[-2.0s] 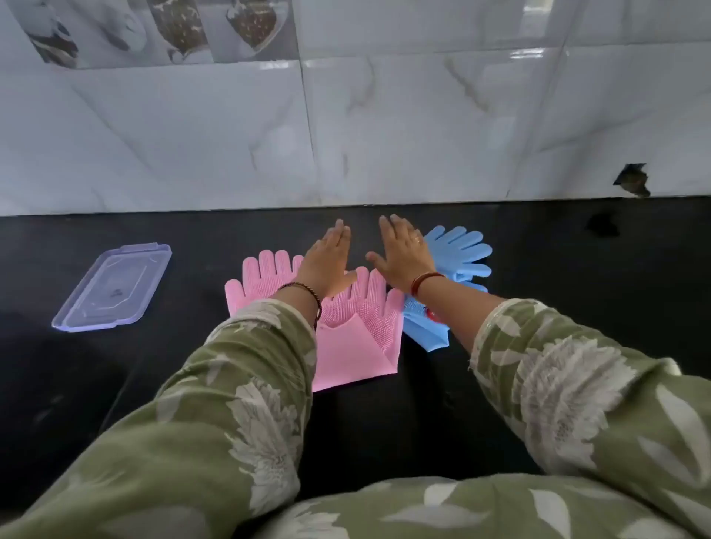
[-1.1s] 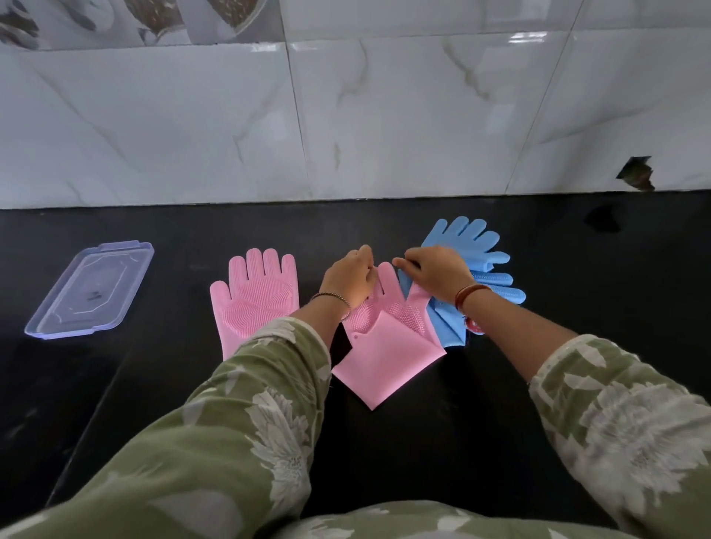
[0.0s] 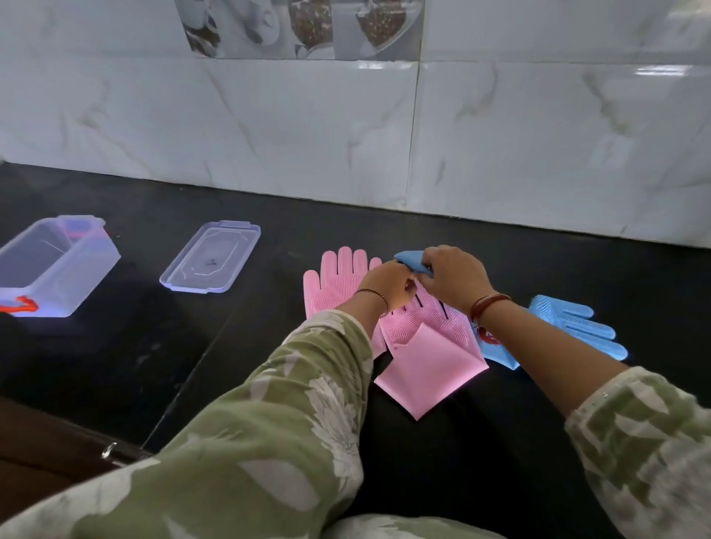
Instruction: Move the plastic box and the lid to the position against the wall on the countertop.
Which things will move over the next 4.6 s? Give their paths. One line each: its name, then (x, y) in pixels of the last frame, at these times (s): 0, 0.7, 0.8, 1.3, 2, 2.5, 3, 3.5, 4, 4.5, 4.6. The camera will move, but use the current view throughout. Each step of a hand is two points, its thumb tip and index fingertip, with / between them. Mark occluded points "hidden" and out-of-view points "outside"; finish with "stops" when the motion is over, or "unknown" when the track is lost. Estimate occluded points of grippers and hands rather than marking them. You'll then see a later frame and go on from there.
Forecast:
clear plastic box with red handles: (53, 264) (53, 264) (53, 264) (53, 264) (46, 266) (78, 225) (266, 189) (314, 218) (296, 242) (320, 242) (320, 242)
blue silicone glove: (413, 261) (399, 281) (416, 276) (423, 275) (423, 275) (423, 275) (423, 275) (423, 275) (488, 256) (513, 254) (511, 254)
pink silicone glove: (339, 291) (339, 291) (339, 291) (339, 291) (339, 291) (339, 291) (333, 329) (365, 313) (443, 285) (463, 284) (456, 286)
pink silicone glove: (430, 350) (415, 341) (407, 356) (407, 356) (407, 356) (407, 356) (407, 356) (445, 339) (482, 336) (516, 337) (511, 336)
left hand: (407, 278)/(404, 281) (365, 279)/(362, 269) (356, 288)/(350, 271) (250, 260)/(247, 242) (112, 263)/(88, 233) (112, 221)/(114, 191) (291, 197)/(301, 176) (344, 223)/(358, 197) (333, 237)/(344, 210) (372, 234)/(361, 209) (370, 209)/(352, 218)
right hand: (419, 268)/(427, 268) (384, 266)/(389, 255) (367, 273)/(371, 261) (245, 253)/(256, 243) (163, 252)/(172, 240) (184, 256)/(195, 242) (282, 298)/(309, 267) (361, 314)/(362, 288) (481, 281)/(473, 278) (497, 268)/(493, 269) (479, 268)/(480, 263)

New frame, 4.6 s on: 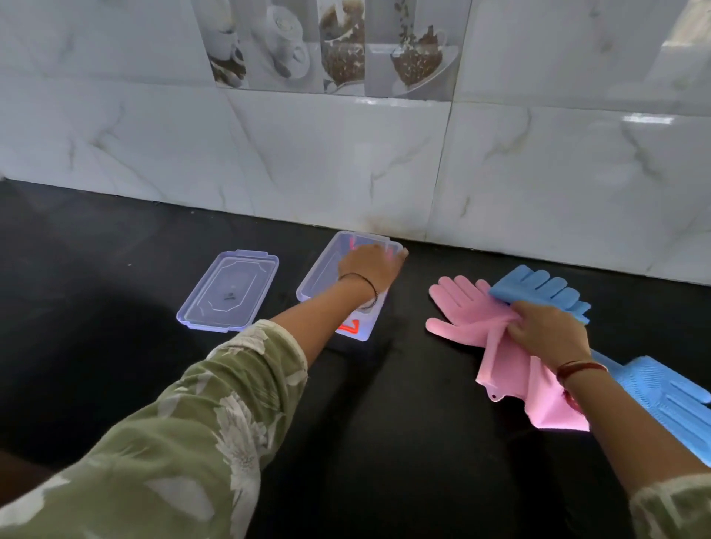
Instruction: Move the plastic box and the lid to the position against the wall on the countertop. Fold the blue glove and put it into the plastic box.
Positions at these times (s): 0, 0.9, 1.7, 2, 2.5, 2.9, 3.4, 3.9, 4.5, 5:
clear plastic lid: (229, 291) (246, 356) (323, 420) (314, 413) stops
blue silicone glove: (655, 398) (655, 398) (655, 398) (655, 398) (648, 393) (630, 342) outside outside (503, 463) (511, 448)
pink silicone glove: (487, 328) (475, 324) (475, 324) (475, 324) (486, 323) (489, 307) (544, 318) stops
pink silicone glove: (552, 389) (536, 370) (519, 372) (537, 379) (546, 381) (533, 341) (530, 346) stops
left hand: (401, 249)/(380, 255) (282, 383)/(271, 396) (370, 476)/(353, 471) (451, 418)/(417, 421) (533, 427)/(528, 339) (519, 363)/(504, 303) (530, 300)/(514, 277) (612, 394)/(623, 395) (458, 386)/(444, 350) (539, 472)/(543, 405)
right hand: (515, 314)/(513, 307) (427, 348)/(440, 335) (494, 403)/(488, 377) (545, 338)/(546, 323) (587, 408)/(624, 379) (598, 343)/(606, 327) outside/(688, 298) outside (534, 394)/(552, 365) (519, 303)/(552, 300)

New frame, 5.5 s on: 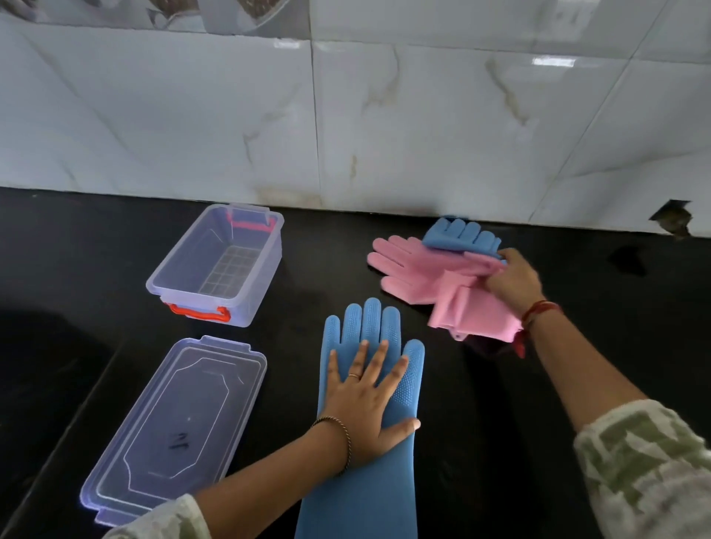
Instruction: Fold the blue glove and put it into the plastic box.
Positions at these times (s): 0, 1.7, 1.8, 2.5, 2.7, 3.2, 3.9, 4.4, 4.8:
blue silicone glove: (463, 240) (359, 431) (357, 439) (378, 429) (380, 385) (376, 396) (383, 410) (378, 413) (375, 414)
blue silicone glove: (364, 420) (385, 359) (385, 359) (385, 359) (385, 359) (385, 359) (385, 359) (388, 494) (388, 518)
pink silicone glove: (420, 276) (471, 305) stops
pink silicone glove: (478, 300) (544, 324) stops
right hand: (489, 277)/(490, 258) (374, 405)/(389, 370) (384, 389)/(395, 380) (379, 335)/(372, 332) (442, 335)/(395, 328) (399, 357)/(406, 327) (401, 379)/(416, 358) (412, 414)/(426, 366) (425, 464)/(391, 451)

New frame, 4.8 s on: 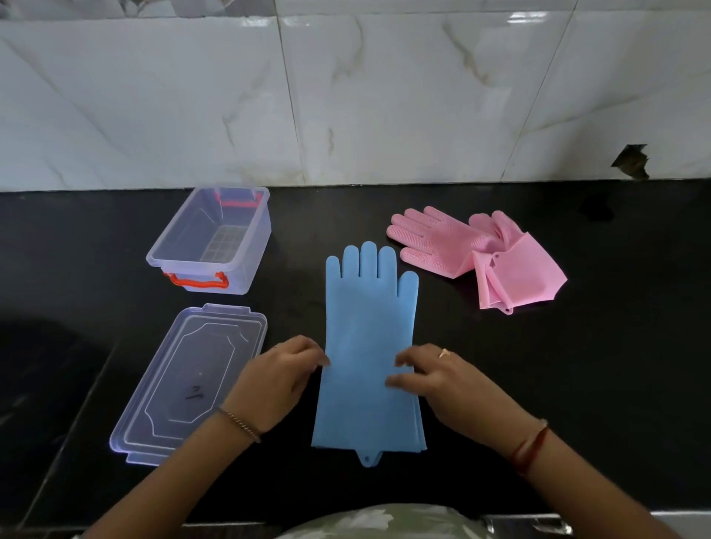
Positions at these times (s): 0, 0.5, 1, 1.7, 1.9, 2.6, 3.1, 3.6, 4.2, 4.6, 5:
blue silicone glove: (370, 351) (371, 335) (373, 315) (377, 305) (378, 281) (371, 271) (330, 242) (211, 220) (228, 239) (231, 246) (223, 238)
blue silicone glove: (370, 356) (375, 335) (375, 311) (376, 299) (377, 274) (370, 268) (326, 239) (206, 218) (226, 239) (231, 247) (223, 240)
left hand: (321, 370)/(327, 359) (339, 449)/(343, 381) (350, 324)/(328, 325) (350, 344)/(350, 319) (346, 273)/(342, 285) (362, 263)/(331, 257) (317, 239)/(309, 229) (201, 219)/(189, 235) (213, 243)/(198, 246) (213, 249)/(216, 238) (275, 189)/(274, 186)
right hand: (417, 389)/(386, 379) (416, 357)/(418, 366) (410, 339)/(414, 297) (418, 350)/(395, 303) (404, 318)/(399, 284) (385, 268)/(406, 273) (349, 244)/(345, 231) (225, 201)/(219, 191) (221, 220)/(230, 220) (229, 226)/(234, 230) (281, 186)/(277, 183)

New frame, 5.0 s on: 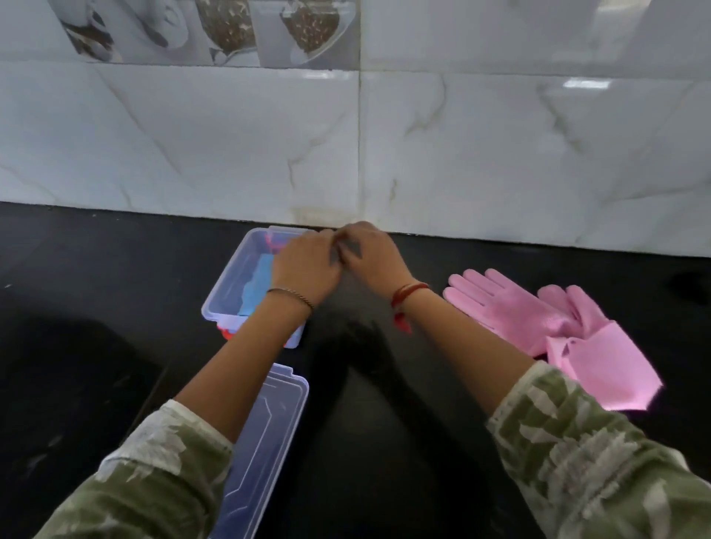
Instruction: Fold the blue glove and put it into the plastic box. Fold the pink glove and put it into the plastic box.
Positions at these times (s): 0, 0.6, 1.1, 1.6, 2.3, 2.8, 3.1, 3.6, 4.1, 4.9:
pink silicone glove: (511, 315) (512, 320) (449, 348) (448, 357) (441, 404) (461, 522) stops
pink silicone glove: (600, 353) (600, 353) (600, 353) (600, 353) (594, 345) (580, 295) (533, 291) (438, 333) (419, 371) (410, 389)
left hand: (333, 248)/(332, 243) (471, 344)/(457, 346) (427, 308)/(433, 304) (417, 317)/(421, 312) (454, 353)/(431, 309) (465, 332)/(452, 335) (444, 298)/(491, 328) (443, 301)/(448, 300) (394, 333)/(385, 326) (390, 352)/(383, 339)
right hand: (340, 245)/(335, 240) (496, 327)/(491, 318) (467, 311)/(492, 291) (457, 372)/(460, 358) (517, 380)/(551, 357) (633, 276)/(616, 274) (634, 303)/(590, 269) (508, 348)/(455, 346) (440, 341)/(439, 328) (448, 369)/(450, 342)

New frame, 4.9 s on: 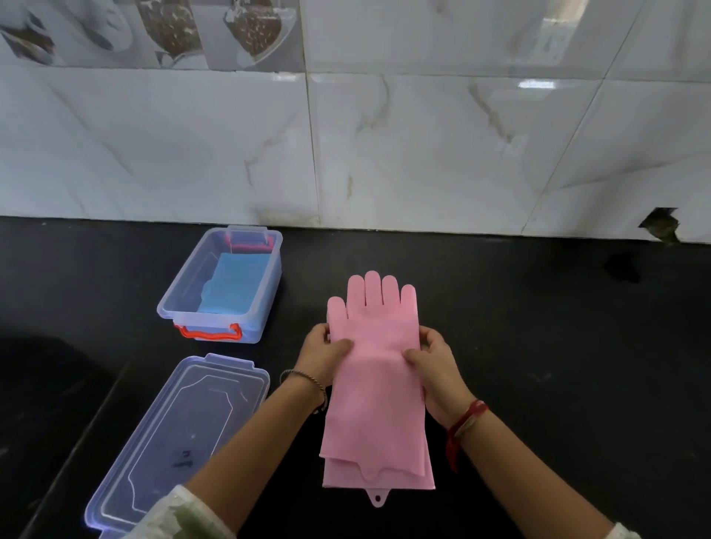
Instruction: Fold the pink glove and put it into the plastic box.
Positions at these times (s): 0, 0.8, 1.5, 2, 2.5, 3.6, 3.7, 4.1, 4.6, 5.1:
pink silicone glove: (378, 476) (378, 476) (369, 459) (370, 417) (376, 390) (373, 371) (374, 367) (376, 329) (374, 313) (338, 323)
pink silicone glove: (375, 376) (379, 396) (375, 415) (372, 378) (375, 365) (374, 356) (374, 353) (377, 320) (375, 308) (349, 312)
left hand: (350, 338)/(344, 327) (342, 398)/(330, 354) (330, 446)/(351, 422) (335, 479)/(345, 417) (342, 378)/(335, 396) (335, 410)/(348, 346) (341, 394)/(354, 346) (344, 303)/(338, 309) (360, 303)/(330, 308) (335, 320)/(331, 313)
right hand: (404, 350)/(406, 325) (409, 378)/(416, 343) (422, 423)/(400, 411) (424, 399)/(422, 409) (407, 364)/(418, 385) (417, 379)/(398, 343) (416, 376)/(399, 341) (407, 340)/(408, 338) (403, 312)/(418, 307) (378, 304)/(381, 298)

